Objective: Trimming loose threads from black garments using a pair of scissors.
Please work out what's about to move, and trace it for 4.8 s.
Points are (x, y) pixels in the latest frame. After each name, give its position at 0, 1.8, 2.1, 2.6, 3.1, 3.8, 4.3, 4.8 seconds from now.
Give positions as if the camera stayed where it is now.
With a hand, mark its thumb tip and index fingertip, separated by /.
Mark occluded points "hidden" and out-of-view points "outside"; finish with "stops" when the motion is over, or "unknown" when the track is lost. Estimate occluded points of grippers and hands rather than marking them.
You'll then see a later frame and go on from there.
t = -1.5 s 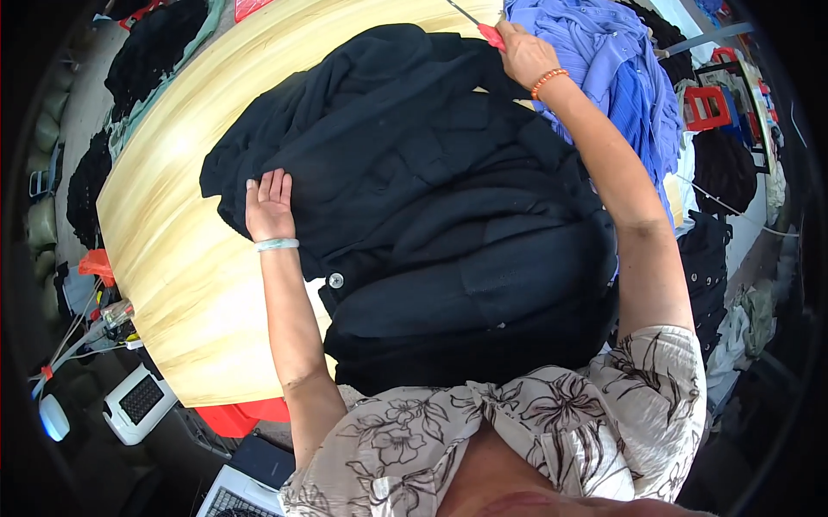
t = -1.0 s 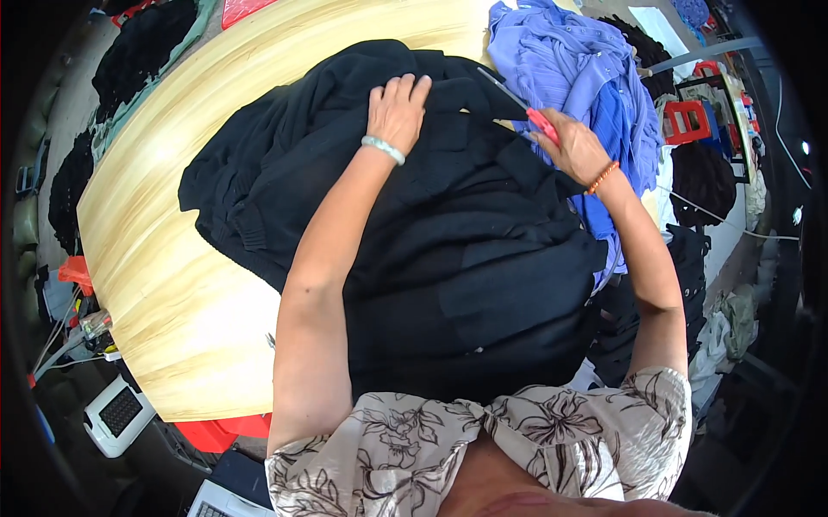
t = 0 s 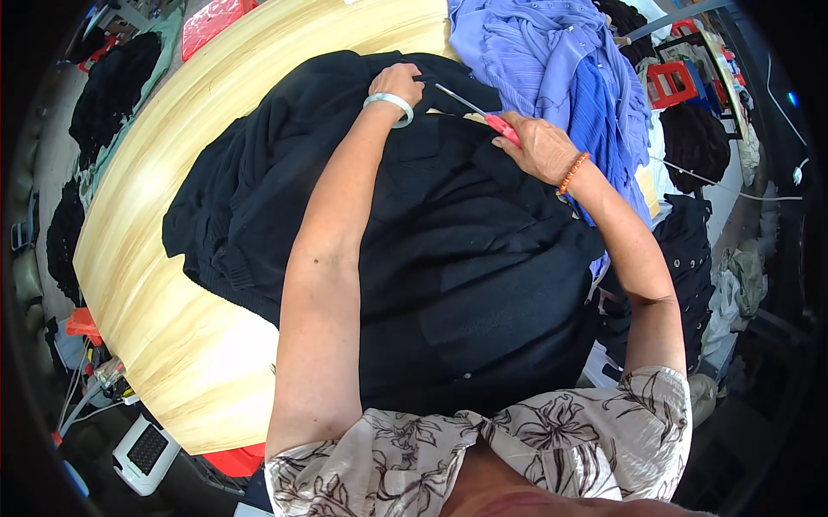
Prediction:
red air blow gun with metal nozzle: (499, 125) (433, 128) (466, 122) (465, 121) (467, 135) (377, 168) (357, 214) (346, 230)
black buttoned cardigan: (382, 187) (350, 180) (362, 175) (369, 172) (360, 177) (342, 182) (323, 183) (314, 194)
left hand: (423, 85)/(417, 73) (350, 102)/(346, 94) (384, 85)/(366, 64) (394, 87)/(391, 79) (327, 147)/(331, 119) (298, 141)/(298, 136) (244, 210)/(239, 201) (239, 242)/(243, 236)
right hand: (497, 140)/(505, 121) (438, 145)/(445, 121) (463, 139)/(470, 116) (464, 139)/(476, 123) (464, 150)/(467, 124) (387, 186)/(393, 161) (370, 228)/(374, 201) (354, 249)/(353, 220)

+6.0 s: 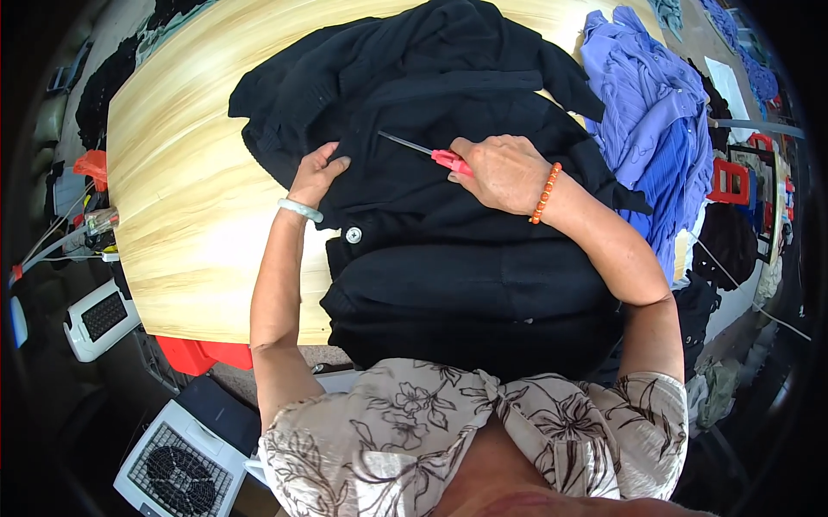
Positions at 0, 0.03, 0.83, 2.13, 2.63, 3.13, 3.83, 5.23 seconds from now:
red air blow gun with metal nozzle: (448, 160) (449, 161) (445, 179) (513, 185) (613, 257) (658, 298) (719, 284) (467, 99)
black buttoned cardigan: (420, 119) (420, 119) (423, 123) (471, 57) (520, 148) (505, 267) (502, 298) (493, 256)
black buttoned cardigan: hidden hidden hidden hidden hidden (411, 149) (411, 149) (408, 84)
left hand: (350, 157)/(356, 146) (351, 155)/(356, 145) (364, 148)/(365, 142) (501, 1)/outside unknown
right hand: (456, 176)/(469, 159) (457, 177)/(471, 161) (455, 195)/(467, 177) (514, 208)/(513, 173) (681, 239)/(692, 218) (653, 304)/(666, 291) (705, 277)/(700, 291) (473, 132)/(486, 103)

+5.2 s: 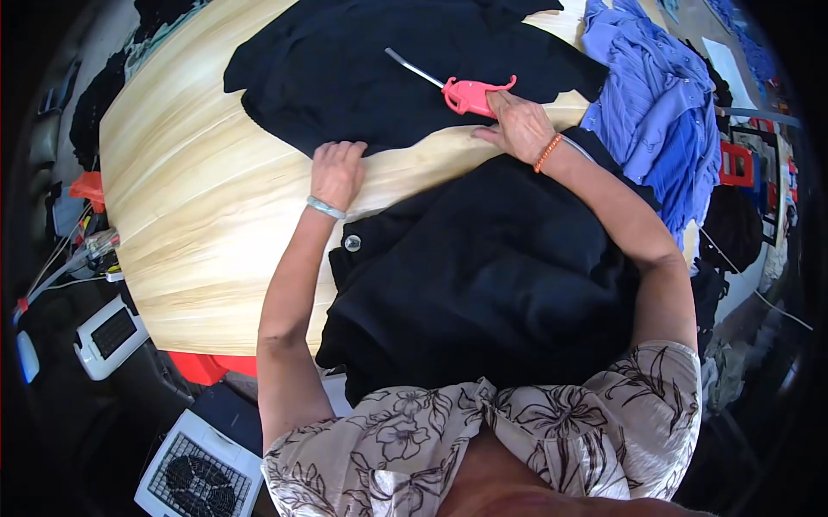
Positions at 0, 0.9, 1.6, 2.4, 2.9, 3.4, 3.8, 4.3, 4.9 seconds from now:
red air blow gun with metal nozzle: (471, 97) (611, 70) (557, 40) (557, 75) (472, 89) (471, 111) (465, 120) (411, 156) (514, 90)
black buttoned cardigan: (408, 84) (436, 147) (424, 91) (407, 104) stops
left hand: (358, 159)/(363, 142) (292, 250)/(290, 235) (395, 88)/(404, 53) (474, 57)/(477, 28) (473, 71)/(475, 40) (472, 78)/(473, 44) (353, 126)/(335, 92) (334, 143)/(304, 119) (438, 94)/(423, 63)
right hand: (478, 132)/(491, 101) (614, 117)/(612, 100) (557, 51)/(576, 49) (564, 93)/(573, 80) (487, 110)/(497, 87) (487, 130)/(490, 104) (481, 139)/(487, 116) (434, 169)/(436, 146) (522, 108)/(533, 90)

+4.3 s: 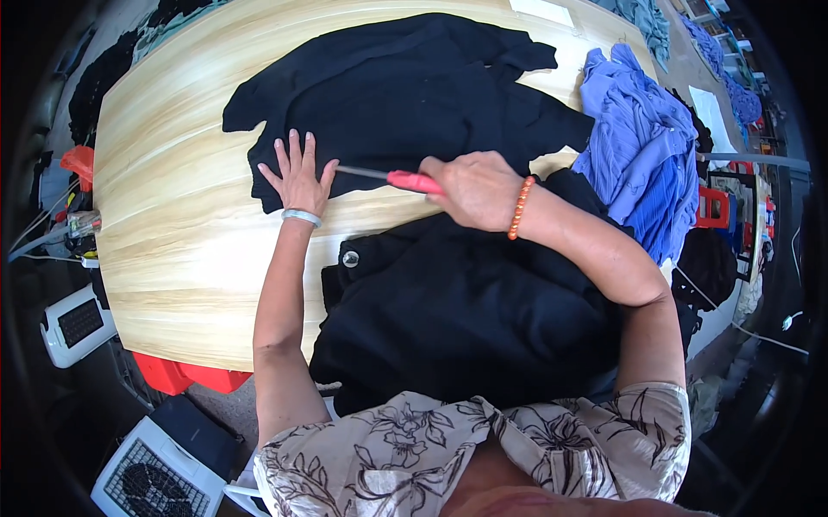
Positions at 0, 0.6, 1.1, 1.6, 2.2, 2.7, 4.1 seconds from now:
red air blow gun with metal nozzle: (414, 182) (515, 130) (465, 160) (441, 182) (507, 107) (494, 91) (509, 168)
black buttoned cardigan: (408, 129) (408, 129) (408, 129) (413, 133) (420, 149) (428, 139) (410, 148)
left hand: (333, 162)/(308, 133) (441, 126)/(431, 95) (336, 146)/(316, 126) (326, 172)/(325, 165) (367, 83)/(343, 72) (448, 174)/(463, 162) (333, 218)/(331, 204)
right hand: (435, 197)/(438, 176) (521, 148)/(532, 132) (474, 177)/(480, 154) (456, 196)/(462, 177) (505, 126)/(523, 130) (477, 123)/(511, 122) (517, 190)/(525, 165)

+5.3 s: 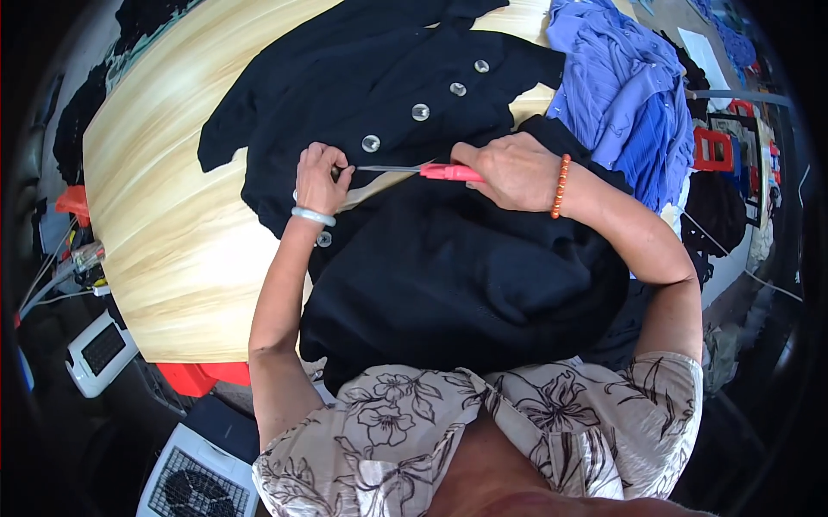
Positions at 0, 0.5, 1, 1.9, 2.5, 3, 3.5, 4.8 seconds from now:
red air blow gun with metal nozzle: (448, 172) (477, 160) (529, 154) (541, 157) (546, 161) (551, 161) (534, 165) (519, 132)
black buttoned cardigan: (382, 123) (385, 121) (388, 116) (401, 108) (406, 103) (390, 107) (406, 108) (423, 81)
left hand: (353, 168)/(344, 158) (384, 146)/(380, 136) (420, 118)/(417, 103) (372, 112)/(363, 111) (421, 121)/(425, 117) (312, 183)/(302, 183) (418, 123)/(416, 111) (436, 74)/(436, 56)
right hand: (481, 178)/(478, 160) (505, 168)/(499, 150) (549, 166)/(543, 149) (559, 170)/(556, 152) (562, 172)/(559, 157) (565, 171)/(561, 156) (549, 174)/(549, 159) (538, 152)/(539, 149)

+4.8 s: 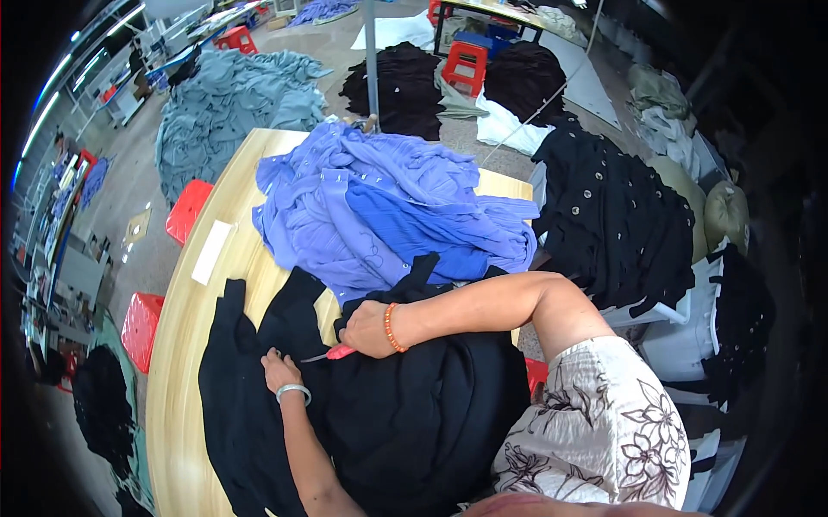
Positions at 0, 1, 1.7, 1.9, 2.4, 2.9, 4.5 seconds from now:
red air blow gun with metal nozzle: (340, 352) (369, 298) (348, 353) (355, 378) (379, 339) (398, 308) hidden
black buttoned cardigan: (287, 368) (292, 415) (285, 410) (273, 437) (292, 486) (324, 410) (341, 400)
black knit garment: (226, 401) (226, 401) (226, 401) (226, 401) (226, 401) (226, 401) (200, 459)
left hand: (286, 357)/(272, 348) (295, 494)/(284, 508) (288, 491)/(284, 497) (247, 489)/(247, 485) (246, 497)/(219, 477) (329, 488)/(319, 491) unknown
right hand: (363, 343)/(364, 337) (384, 303)/(367, 292) (363, 356)/(341, 347) (371, 377)/(348, 373) (323, 337)/(292, 330) (416, 294)/(399, 295) (258, 408)/(253, 397)

